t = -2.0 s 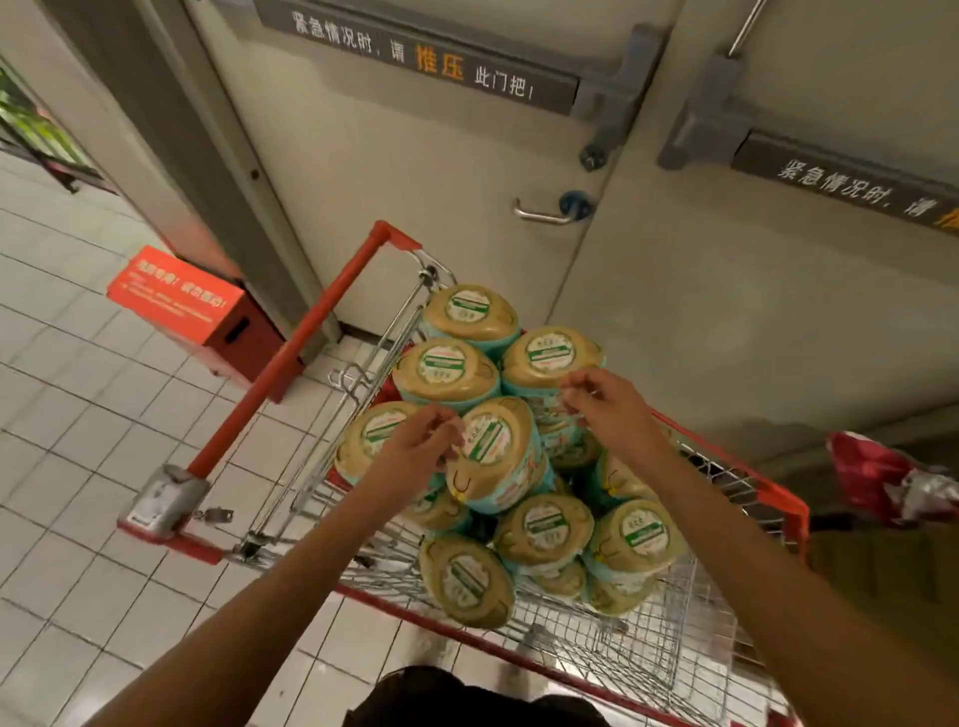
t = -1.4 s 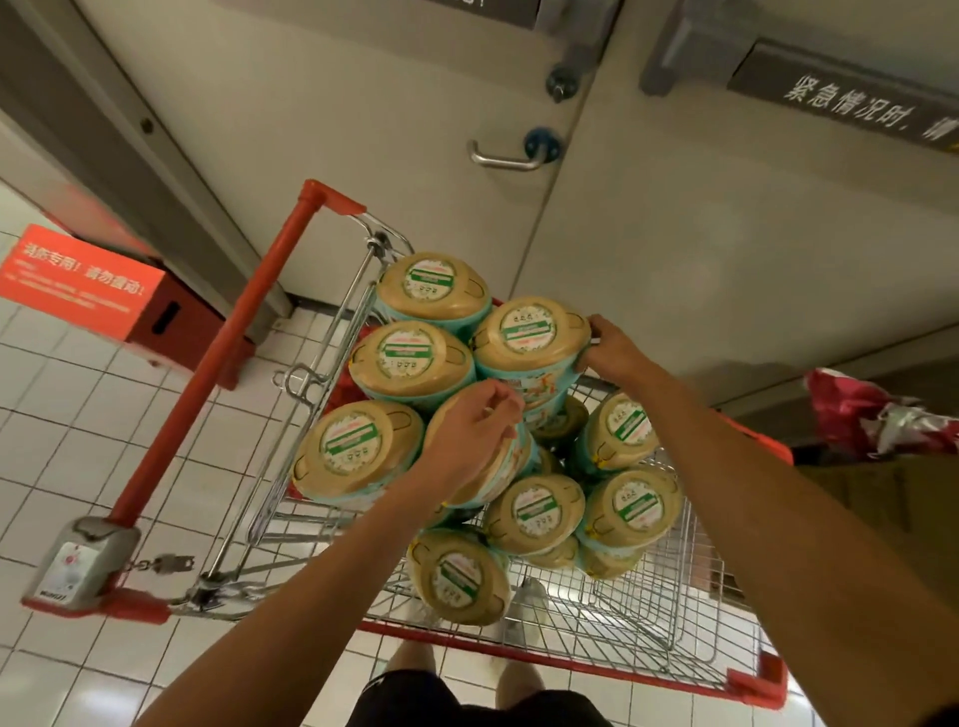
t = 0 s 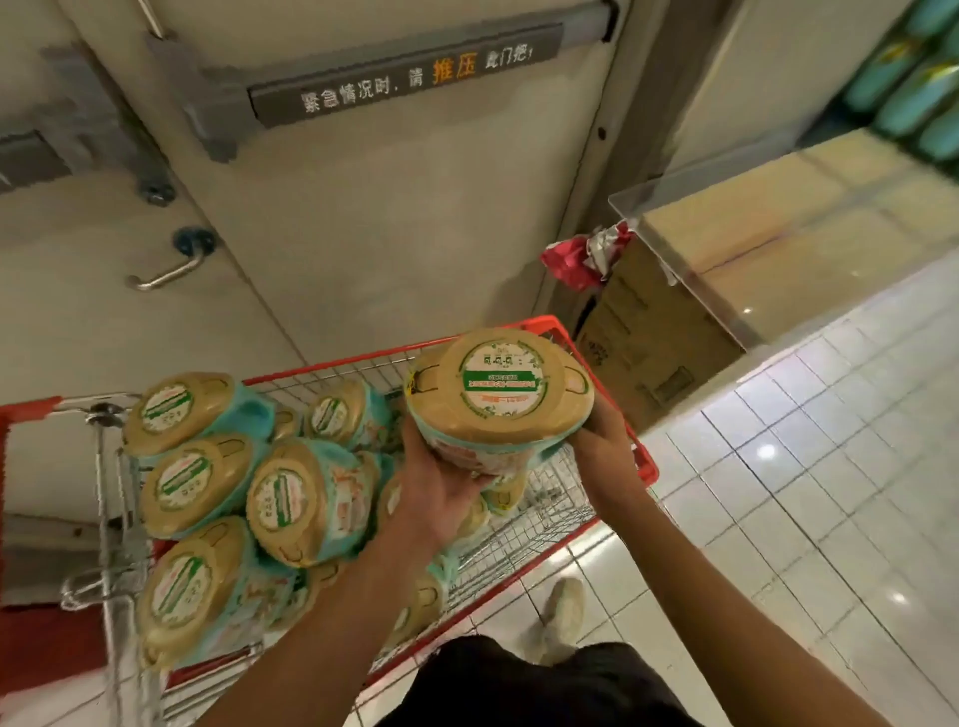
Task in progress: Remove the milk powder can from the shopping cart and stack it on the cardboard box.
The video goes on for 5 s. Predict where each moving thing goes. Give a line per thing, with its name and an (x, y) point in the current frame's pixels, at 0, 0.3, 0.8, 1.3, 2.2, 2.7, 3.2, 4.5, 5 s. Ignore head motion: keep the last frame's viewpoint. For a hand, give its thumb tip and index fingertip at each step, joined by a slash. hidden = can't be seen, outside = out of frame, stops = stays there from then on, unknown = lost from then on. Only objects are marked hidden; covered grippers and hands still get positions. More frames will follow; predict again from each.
teal can with gold lid: (499, 399) (695, 407) outside outside (927, 150) (927, 143) (921, 127) (860, 83) (860, 83)
left hand: (411, 407)/(465, 399) (599, 398)/(639, 410) (873, 369)/(863, 392) (928, 261)/(925, 281) (875, 173)/(871, 178) (891, 177)/(872, 177) (906, 166)/(868, 147) (867, 125)/(865, 120) (922, 198)/(921, 204)
right hand: (551, 423)/(546, 381) (749, 422)/(740, 395) outside outside (957, 153)/(937, 138) (937, 149)/(936, 132) (925, 153)/(921, 152) (890, 128)/(884, 124) outside

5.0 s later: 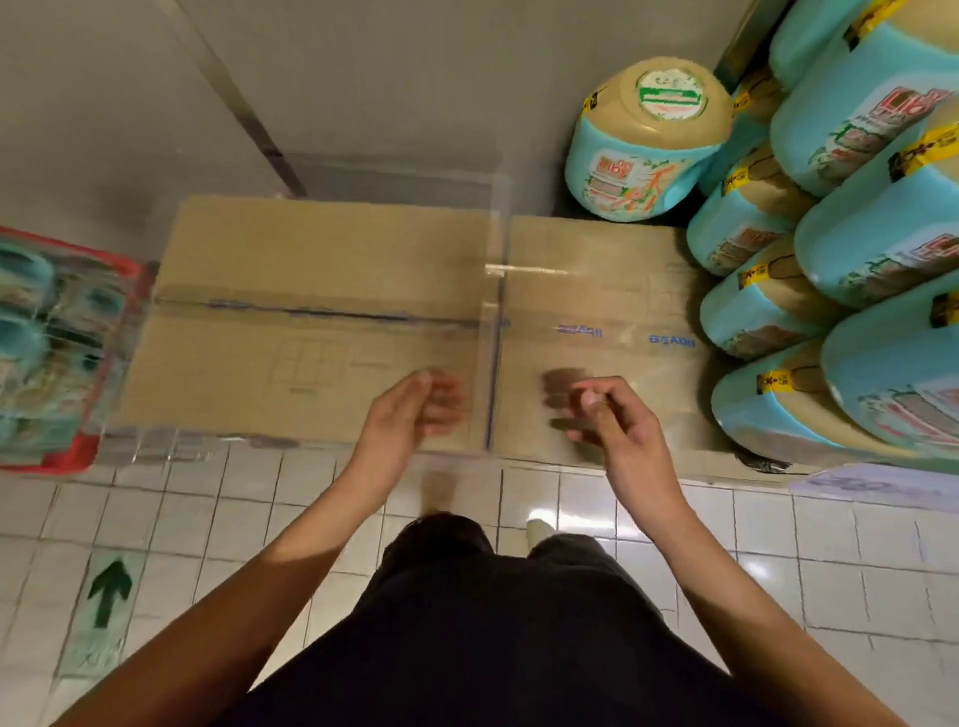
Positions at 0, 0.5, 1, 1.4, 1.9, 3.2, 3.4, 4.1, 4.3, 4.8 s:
left hand: (423, 376)/(455, 385) outside/(333, 705) outside outside outside outside outside outside outside outside
right hand: (587, 401)/(573, 398) (484, 562)/(472, 584) outside outside outside outside outside outside outside outside

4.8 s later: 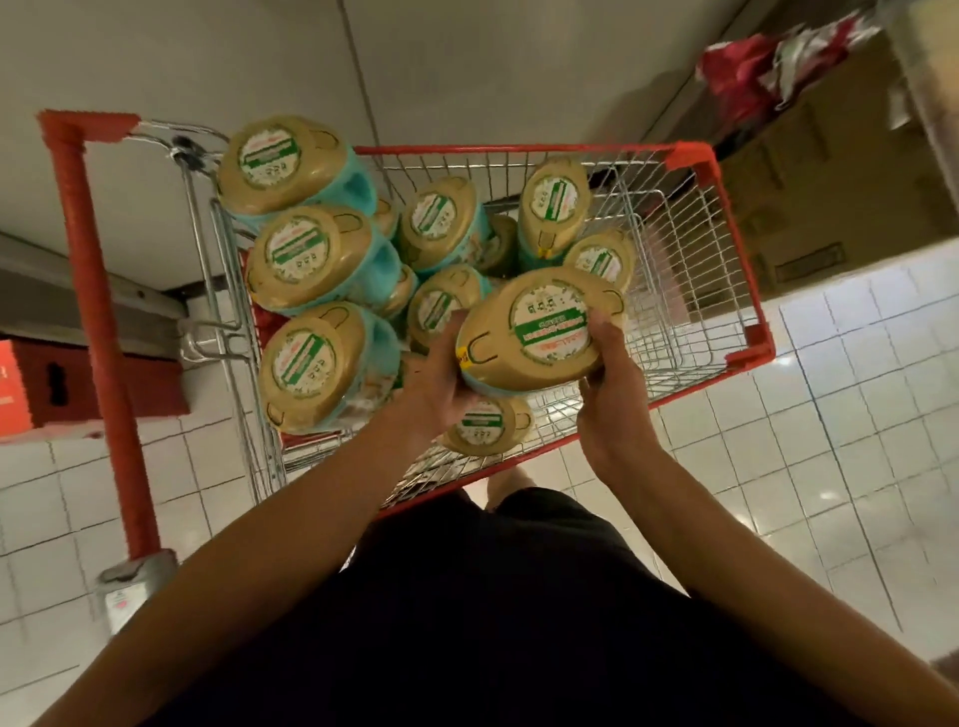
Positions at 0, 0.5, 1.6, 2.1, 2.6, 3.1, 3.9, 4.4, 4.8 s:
teal can with gold lid: (539, 331) (789, 410) outside outside outside outside outside outside outside
left hand: (467, 315)/(499, 326) (725, 354)/(744, 378) outside outside outside outside outside outside outside
right hand: (590, 319)/(566, 314) (891, 434)/(844, 410) outside outside outside outside outside outside outside

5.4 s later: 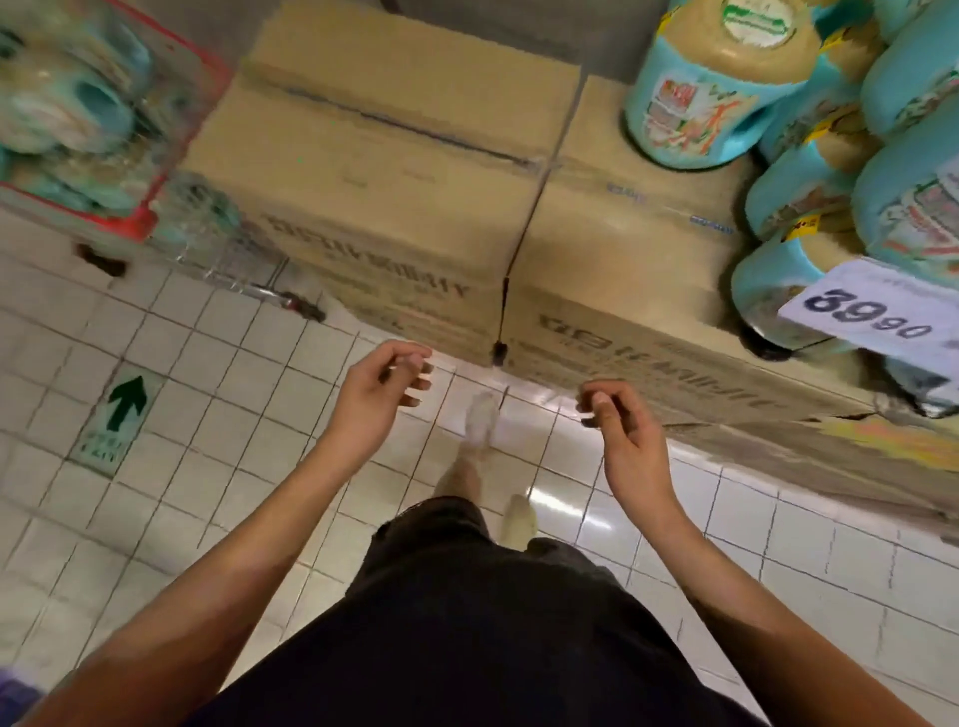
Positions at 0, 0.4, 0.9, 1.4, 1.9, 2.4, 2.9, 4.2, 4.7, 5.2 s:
teal can with gold lid: hidden hidden hidden outside outside outside outside outside outside (36, 267)
left hand: (412, 359)/(427, 361) (136, 575)/(157, 556) outside outside outside outside outside outside outside (133, 225)/(172, 277)
right hand: (595, 397)/(577, 395) (320, 464)/(313, 495) outside outside outside outside outside outside outside outside

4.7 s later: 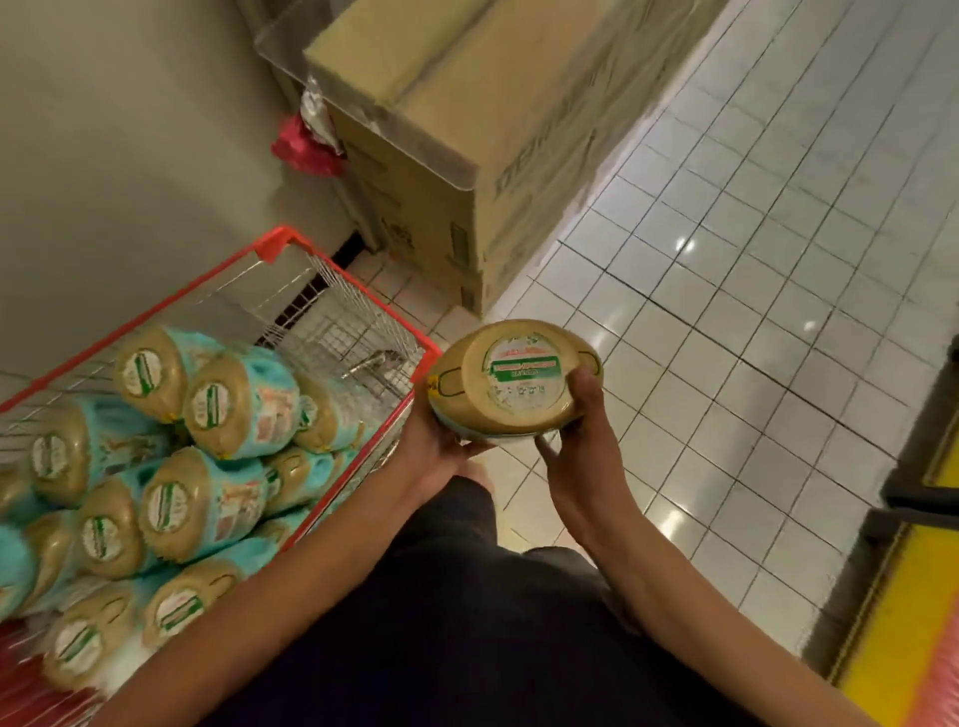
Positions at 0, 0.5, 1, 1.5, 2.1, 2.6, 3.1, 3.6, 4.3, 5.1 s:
teal can with gold lid: (514, 381) (659, 164) outside outside outside outside outside stops
left hand: (435, 374)/(476, 378) (590, 134)/(612, 163) outside outside outside outside outside (850, 272)/(824, 266) (677, 577)/(649, 562) outside
right hand: (576, 371)/(542, 362) (759, 91)/(715, 78) outside outside outside outside outside (760, 155)/(776, 164) (472, 468)/(492, 474) (183, 611)/(188, 638)

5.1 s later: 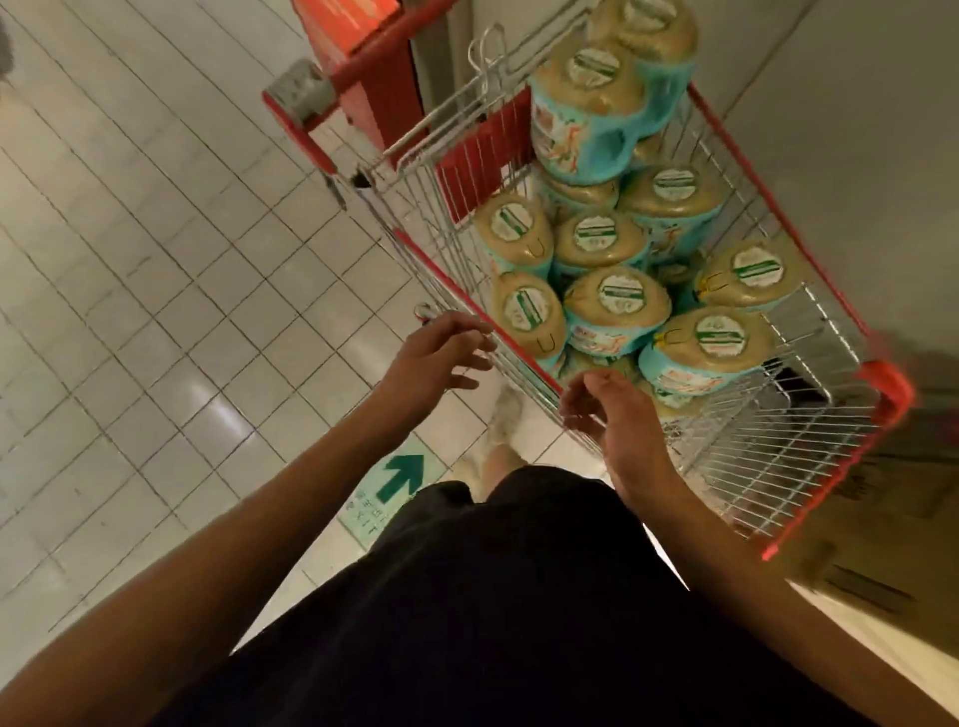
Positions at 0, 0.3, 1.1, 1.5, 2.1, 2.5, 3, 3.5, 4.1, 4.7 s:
teal can with gold lid: (587, 109) (587, 109) (580, 139) (586, 144) (689, 378) (820, 666) outside outside outside outside
left hand: (468, 339)/(484, 335) (545, 250)/(559, 254) (530, 124)/(542, 140) (541, 99)/(563, 134) (653, 314)/(659, 340) (812, 570)/(798, 616) outside outside outside outside
right hand: (587, 378)/(568, 390) (618, 279)/(601, 284) (610, 71)/(606, 117) (615, 99)/(611, 116) (749, 405)/(741, 389) outside outside outside outside outside

